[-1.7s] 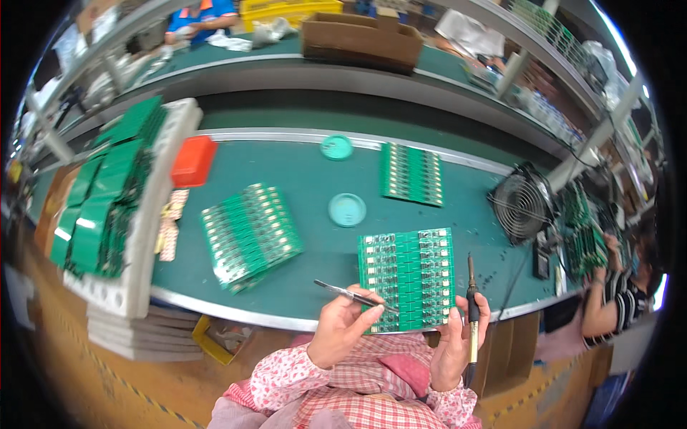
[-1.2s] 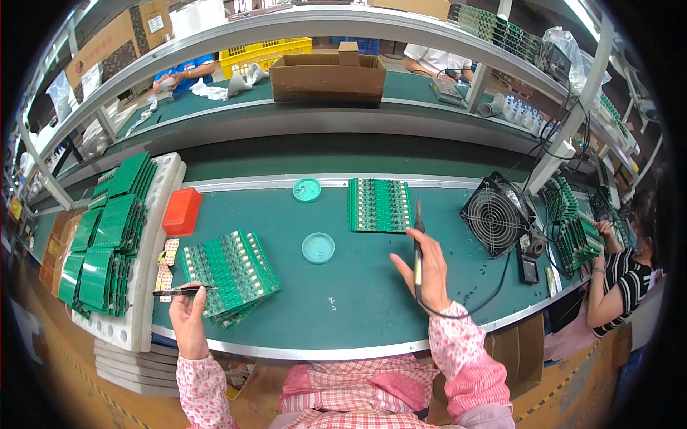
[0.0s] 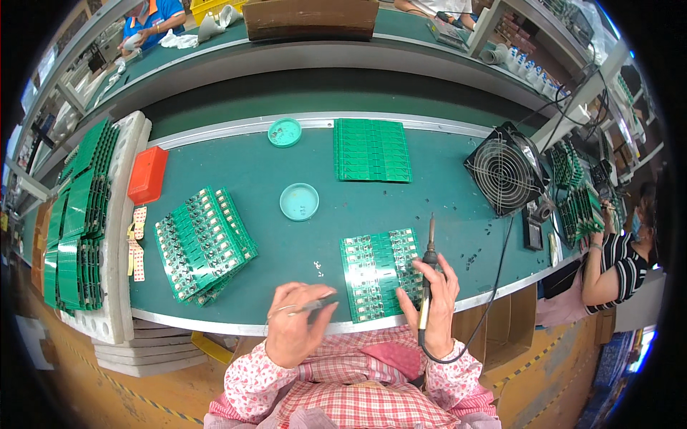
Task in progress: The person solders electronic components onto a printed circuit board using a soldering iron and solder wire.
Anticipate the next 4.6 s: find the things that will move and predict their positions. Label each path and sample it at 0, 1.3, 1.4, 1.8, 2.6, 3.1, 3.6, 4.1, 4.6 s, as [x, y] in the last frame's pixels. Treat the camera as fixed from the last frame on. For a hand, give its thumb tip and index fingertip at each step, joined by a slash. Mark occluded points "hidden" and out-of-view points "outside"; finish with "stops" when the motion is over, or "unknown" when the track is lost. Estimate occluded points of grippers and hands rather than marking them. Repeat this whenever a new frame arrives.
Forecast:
soldering iron: [428, 277] [403, 263] [403, 264] [416, 267] [415, 270] [421, 269] [427, 269] [424, 270] [418, 276]
metal tweezers: [317, 305] [284, 279] [282, 273] [287, 275] [284, 276] [292, 269] [318, 255] stops
solder wire: [286, 308] [273, 282] [272, 277] [275, 280] [274, 280] [279, 275] [304, 257] stops
left hand: [328, 305]/[329, 294] [301, 282]/[298, 272] [299, 278]/[297, 267] [300, 277]/[297, 267] [299, 276]/[298, 267] [304, 271]/[304, 262] [331, 258]/[330, 253] stops
right hand: [403, 294]/[420, 267] [389, 290]/[387, 260] [392, 291]/[386, 263] [398, 290]/[401, 267] [398, 290]/[401, 270] [405, 287]/[408, 268] [412, 278]/[416, 262] [412, 279]/[416, 264] [408, 278]/[413, 270]

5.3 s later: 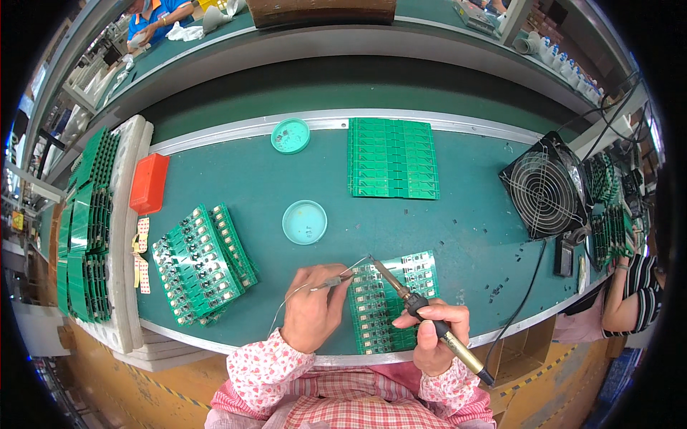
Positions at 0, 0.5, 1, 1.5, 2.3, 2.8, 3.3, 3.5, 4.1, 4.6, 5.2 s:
soldering iron: [429, 317] [425, 319] [414, 315] [413, 321] [439, 316] stops
metal tweezers: [332, 281] [333, 282] [333, 283] [336, 284] [335, 282] [295, 281] [287, 287] [291, 293] [291, 295] [301, 294] [329, 289]
solder wire: [313, 283] [312, 284] [313, 284] [314, 287] [311, 284] [279, 285] [272, 291] [275, 296] [277, 298] [284, 296] [308, 295]
left hand: [343, 283]/[345, 274] [343, 283]/[345, 273] [342, 284]/[345, 273] [344, 284]/[347, 274] [345, 283]/[347, 273] [309, 286]/[307, 278] [307, 291]/[304, 281] [307, 296]/[307, 286] [311, 299]/[312, 288] [318, 296]/[319, 286] [342, 291]/[344, 281]
right hand: [414, 323]/[424, 311] [411, 317]/[417, 311] [395, 311]/[400, 306] [389, 319]/[399, 310] [429, 314]/[434, 308] [429, 310]/[435, 304] [429, 309]/[434, 303] [430, 309]/[435, 303] [430, 311]/[435, 303] stops

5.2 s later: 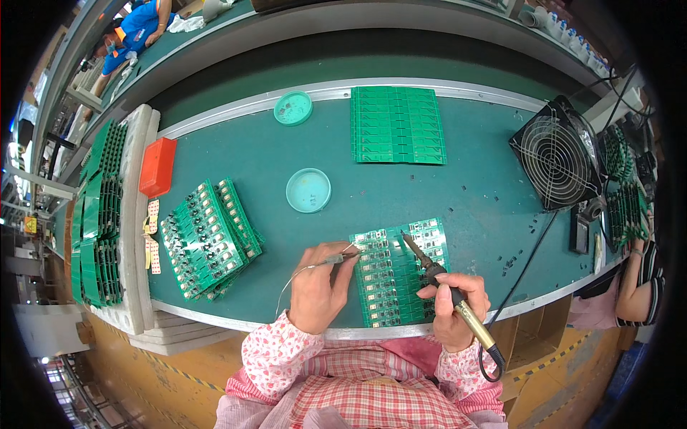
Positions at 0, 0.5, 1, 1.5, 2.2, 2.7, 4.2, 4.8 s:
soldering iron: [448, 289] [447, 290] [436, 306] [430, 304] [423, 297] [419, 304] [439, 298] [405, 293]
metal tweezers: [335, 260] [337, 263] [339, 263] [341, 264] [342, 264] hidden [342, 261] [350, 308]
solder wire: [313, 266] [315, 268] [315, 268] [316, 267] [316, 269] hidden [314, 268] [312, 304]
right hand: [435, 285]/[443, 277] [434, 287]/[443, 279] [424, 310]/[432, 297] [414, 309]/[421, 296] [404, 294]/[412, 287] [399, 301]/[405, 293] [424, 299]/[429, 292] [391, 305]/[384, 290]

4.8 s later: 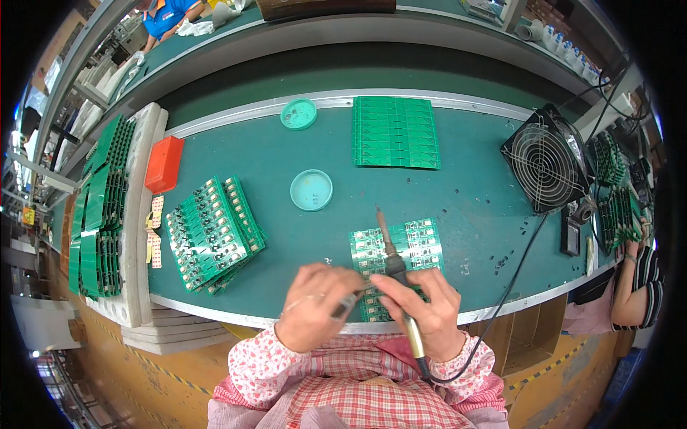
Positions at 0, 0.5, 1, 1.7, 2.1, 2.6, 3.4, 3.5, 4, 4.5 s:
soldering iron: [400, 287] [431, 291] [442, 292] [443, 292] [447, 293] [445, 296] [431, 304] [430, 303] [427, 307] [420, 307]
metal tweezers: [348, 302] [324, 303] [291, 268] [295, 268] [329, 266] [334, 269] [338, 270] stops
solder wire: [311, 298] [304, 302] [282, 269] [285, 269] [312, 268] [317, 269] stops
left hand: [348, 294]/[356, 280] [335, 300]/[335, 289] [308, 269]/[306, 260] [311, 268]/[310, 259] [343, 269]/[346, 259] [348, 268]/[351, 257] stops
right hand: [387, 300]/[381, 283] [407, 296]/[414, 289] [423, 296]/[432, 290] [426, 295]/[432, 290] [428, 295]/[438, 289] [425, 295]/[435, 288] [412, 311]/[420, 300] [411, 311]/[419, 300] [406, 306]/[413, 298] [394, 302]/[400, 295]

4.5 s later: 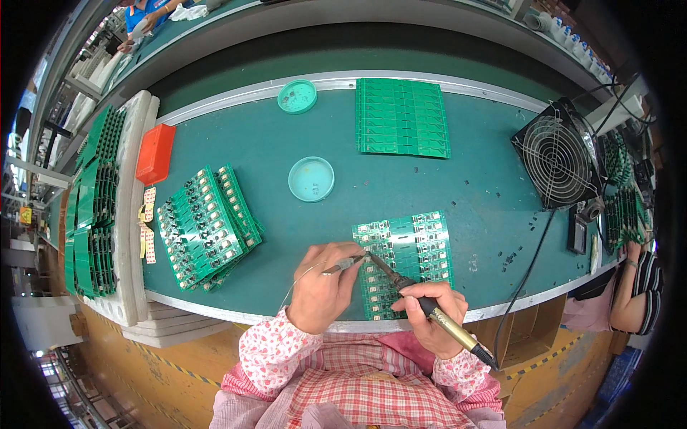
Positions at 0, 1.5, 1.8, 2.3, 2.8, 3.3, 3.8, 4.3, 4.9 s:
soldering iron: [426, 305] [420, 272] [431, 271] [431, 272] [432, 272] [433, 273] [441, 281] [440, 282] [431, 313]
metal tweezers: [343, 264] [291, 263] [297, 261] [300, 261] [299, 261] [299, 261] [329, 259] [333, 262] [335, 263]
solder wire: [319, 265] [278, 267] [283, 265] [286, 266] [286, 265] [285, 264] [309, 262] stops
left hand: [355, 263]/[359, 252] [308, 263]/[308, 254] [314, 263]/[312, 253] [316, 262]/[315, 251] [314, 262]/[315, 252] [314, 262]/[314, 253] [343, 262]/[345, 251] [347, 262]/[349, 249] [347, 263]/[351, 249]
right hand: [399, 300]/[406, 292] [390, 293]/[408, 259] [397, 292]/[422, 261] [399, 293]/[422, 263] unknown

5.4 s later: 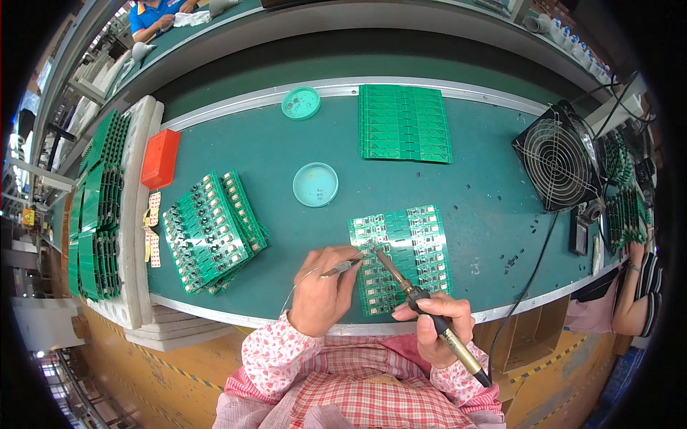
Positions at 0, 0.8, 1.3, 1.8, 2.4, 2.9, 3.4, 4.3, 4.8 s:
metal tweezers: [341, 267] [343, 268] [343, 267] [341, 263] [301, 266] [301, 266] [302, 265] [328, 275] [340, 274]
solder wire: [320, 268] [319, 269] [319, 270] [316, 267] [287, 269] [287, 269] [287, 269] [311, 278] [321, 276]
left hand: [353, 266]/[357, 255] [354, 266]/[357, 255] [354, 265]/[357, 255] [352, 265]/[355, 255] [318, 268]/[318, 259] [318, 266]/[317, 258] [318, 267]/[318, 260] [343, 276]/[344, 267] [353, 275]/[356, 264]
right hand: [411, 315]/[419, 304] [402, 304]/[409, 292] [400, 309]/[406, 298] [426, 312]/[432, 304] [432, 308]/[434, 300] [432, 310]/[434, 301] [431, 311]/[435, 301] stops

